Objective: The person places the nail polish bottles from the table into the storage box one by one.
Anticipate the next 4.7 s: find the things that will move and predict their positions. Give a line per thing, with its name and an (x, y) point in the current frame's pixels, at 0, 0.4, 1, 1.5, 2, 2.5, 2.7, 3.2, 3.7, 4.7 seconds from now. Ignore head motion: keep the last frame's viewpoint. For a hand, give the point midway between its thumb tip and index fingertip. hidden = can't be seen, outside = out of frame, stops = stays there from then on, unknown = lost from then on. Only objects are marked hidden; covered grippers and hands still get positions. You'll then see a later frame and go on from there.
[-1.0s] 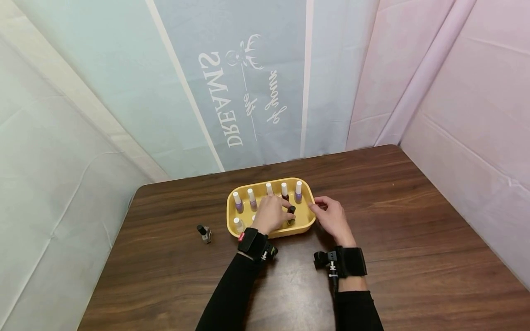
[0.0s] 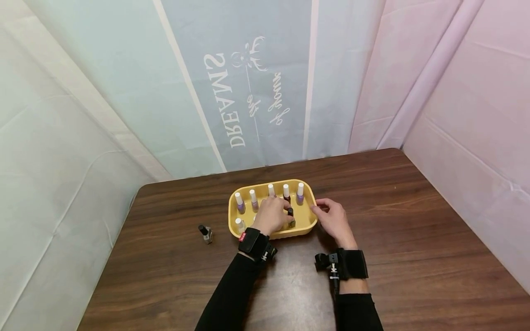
left hand: (297, 218) (296, 219) (296, 214) (286, 209) (234, 208) (202, 222) (205, 227) (208, 233) (209, 232) (210, 229)

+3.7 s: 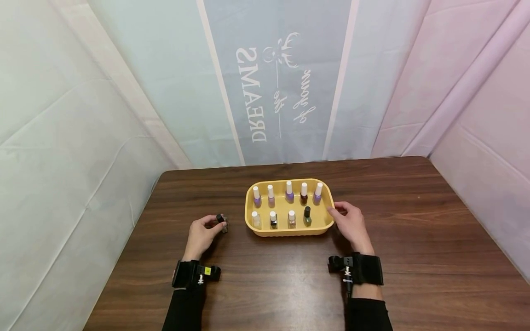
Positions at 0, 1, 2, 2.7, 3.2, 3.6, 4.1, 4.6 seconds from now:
silver glitter nail polish bottle with black cap: (222, 222) (224, 221) (245, 211) (275, 205) (298, 205) (309, 206) (320, 207) (323, 210)
left hand: (226, 223) (228, 220) (250, 211) (282, 208) (304, 206) (316, 208) (327, 209) (330, 211)

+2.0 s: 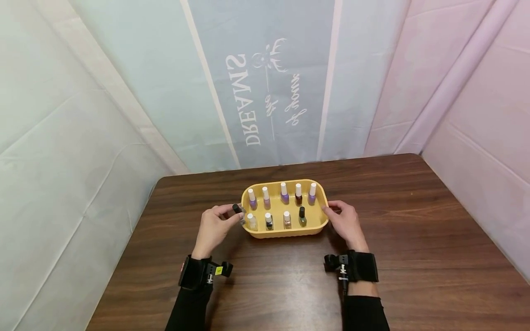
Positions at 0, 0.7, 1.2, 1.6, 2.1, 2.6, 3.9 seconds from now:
silver glitter nail polish bottle with black cap: (239, 212) (269, 205) (291, 205) (302, 205) (313, 206) (316, 209) (317, 212)
left hand: (245, 213) (275, 208) (297, 206) (309, 207) (320, 208) (324, 210) (324, 213)

